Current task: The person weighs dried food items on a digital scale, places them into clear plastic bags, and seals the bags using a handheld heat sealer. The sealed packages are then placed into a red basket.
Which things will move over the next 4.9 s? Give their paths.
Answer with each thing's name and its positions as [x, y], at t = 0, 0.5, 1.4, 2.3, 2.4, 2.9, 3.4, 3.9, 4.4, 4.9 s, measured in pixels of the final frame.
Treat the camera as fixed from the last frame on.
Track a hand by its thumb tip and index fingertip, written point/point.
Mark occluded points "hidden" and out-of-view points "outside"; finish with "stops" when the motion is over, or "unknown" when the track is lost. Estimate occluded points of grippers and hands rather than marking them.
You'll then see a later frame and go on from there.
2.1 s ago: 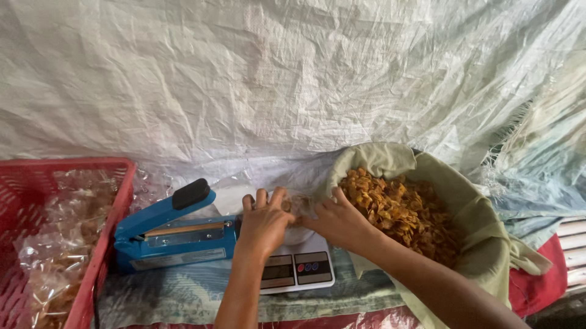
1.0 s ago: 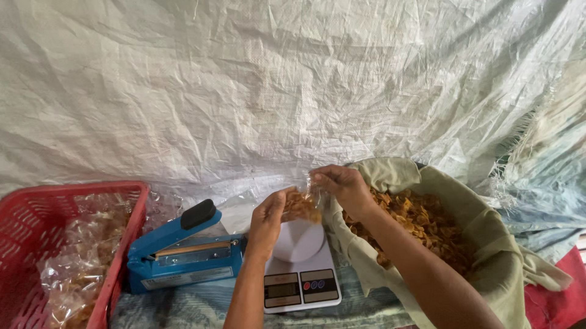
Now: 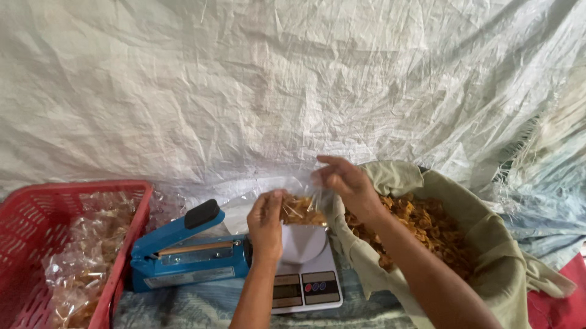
clear plastic bag of dried chips: [303, 207] [309, 186] [307, 206] [299, 212] [299, 210] [303, 208] [315, 208] [308, 208] [303, 211] [302, 210]
left hand: [277, 196]/[284, 195] [293, 201]/[288, 184] [284, 195]/[291, 195] [278, 195]/[275, 198] [277, 195]/[277, 199] [277, 196]/[279, 197] [302, 206]/[311, 204] [290, 196]/[297, 195] [284, 197]/[288, 200] [275, 194]/[282, 194]
right hand: [329, 176]/[321, 165] [325, 172]/[321, 176] [321, 179]/[317, 181] [315, 183]/[315, 185] [320, 181]/[316, 184] [322, 181]/[317, 183] [327, 177]/[323, 175] [315, 187]/[312, 189] [323, 178]/[319, 186] [313, 193]/[308, 192]

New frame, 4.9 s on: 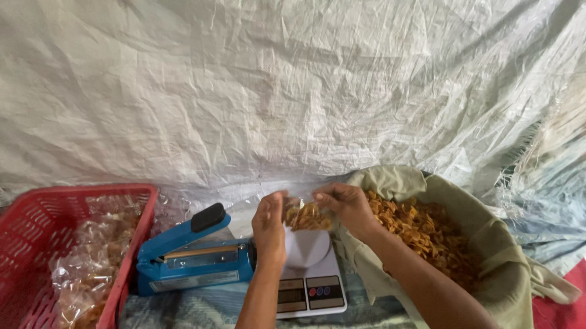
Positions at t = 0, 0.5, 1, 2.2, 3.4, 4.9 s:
clear plastic bag of dried chips: [307, 213] [308, 210] [304, 234] [226, 238] [199, 249] [192, 260]
left hand: [280, 197]/[287, 197] [280, 199]/[281, 200] [282, 200]/[285, 195] [230, 252]/[201, 240] [211, 257]/[166, 255] [209, 256]/[164, 256]
right hand: [318, 197]/[313, 196] [335, 177]/[329, 181] [307, 209]/[290, 211] [226, 217]/[219, 210] [197, 226]/[185, 211] [196, 241]/[178, 234]

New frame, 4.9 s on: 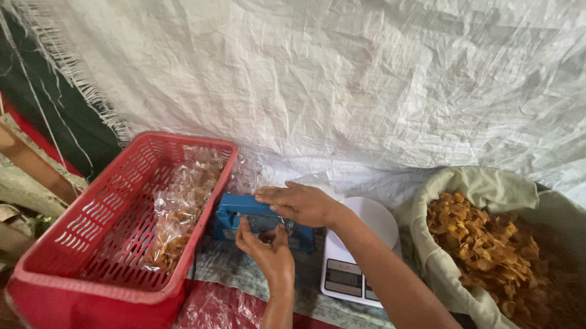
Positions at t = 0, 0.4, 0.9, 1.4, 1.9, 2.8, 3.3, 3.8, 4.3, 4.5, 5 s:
right hand: [272, 210]/[258, 199] [271, 211]/[257, 200] [272, 209]/[258, 199] [272, 210]/[257, 199] [272, 210]/[257, 199] [268, 204]/[255, 195] [266, 200]/[256, 194] [267, 202]/[258, 196] [271, 205]/[262, 198] [273, 207]/[264, 200] [274, 209]/[260, 199]

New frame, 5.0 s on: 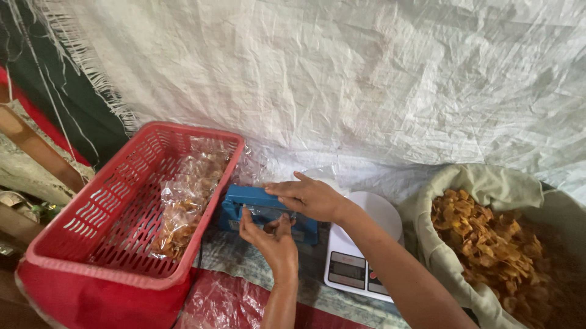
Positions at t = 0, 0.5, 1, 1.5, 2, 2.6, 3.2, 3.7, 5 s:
clear plastic bag of dried chips: [268, 216] [268, 215] [269, 216] [269, 215] [269, 215] [268, 215] [270, 211] [277, 203] [370, 163]
left hand: [285, 217]/[246, 204] [285, 216]/[245, 205] [285, 216]/[244, 205] [285, 217]/[244, 206] [286, 216]/[244, 206] [285, 217]/[244, 206] [285, 217]/[244, 207] [285, 213]/[257, 207] [362, 178]/[357, 165]
right hand: [280, 202]/[266, 191] [280, 201]/[266, 191] [279, 201]/[266, 192] [279, 202]/[266, 192] [280, 201]/[266, 191] [280, 202]/[266, 191] [275, 194]/[266, 185] [309, 150]/[304, 136] [375, 170]/[378, 151]

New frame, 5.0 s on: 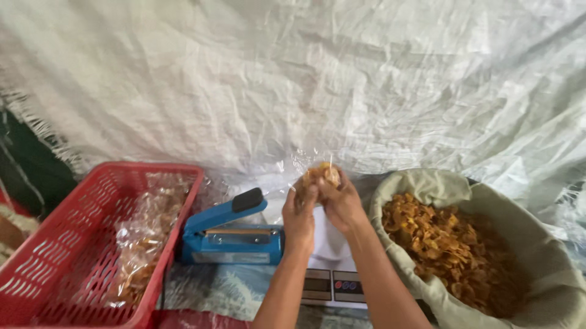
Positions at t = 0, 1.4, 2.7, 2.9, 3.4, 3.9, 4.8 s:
clear plastic bag of dried chips: [318, 174] [306, 189] [134, 270] stops
empty clear plastic bag: hidden hidden hidden hidden hidden [290, 198] [335, 177]
left hand: [313, 188]/[308, 177] [301, 180]/[295, 174] [298, 209]/[302, 203] [288, 202]/[293, 195] [293, 200]/[293, 191] [282, 194]/[284, 188] [321, 183]/[325, 187]
right hand: [322, 179]/[324, 163] [321, 179]/[319, 170] [140, 232]/[137, 226] [258, 142]/[251, 136] [299, 202]/[295, 196] [295, 217]/[292, 213] [350, 157]/[350, 164]

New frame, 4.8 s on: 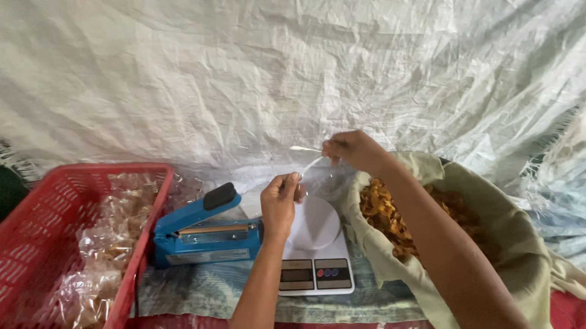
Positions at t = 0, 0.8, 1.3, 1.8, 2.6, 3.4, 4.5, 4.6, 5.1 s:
empty clear plastic bag: [311, 167] [325, 181] [318, 198] [318, 190] [325, 199] [343, 186] [336, 186] [337, 184] [342, 187]
left hand: [296, 175]/[301, 178] [309, 176]/[307, 183] [314, 184]/[309, 187] [303, 187]/[297, 174] [320, 194]/[314, 171] [355, 214]/[352, 212] [349, 206]/[348, 201] [350, 207]/[350, 202] [354, 209]/[355, 205]
right hand: [325, 146]/[326, 153] [337, 184]/[344, 180] [320, 191]/[322, 187] [338, 192]/[335, 177] [339, 184]/[337, 178] [356, 193]/[349, 172] [434, 202]/[421, 182] [439, 201]/[435, 187] [430, 194]/[433, 206]

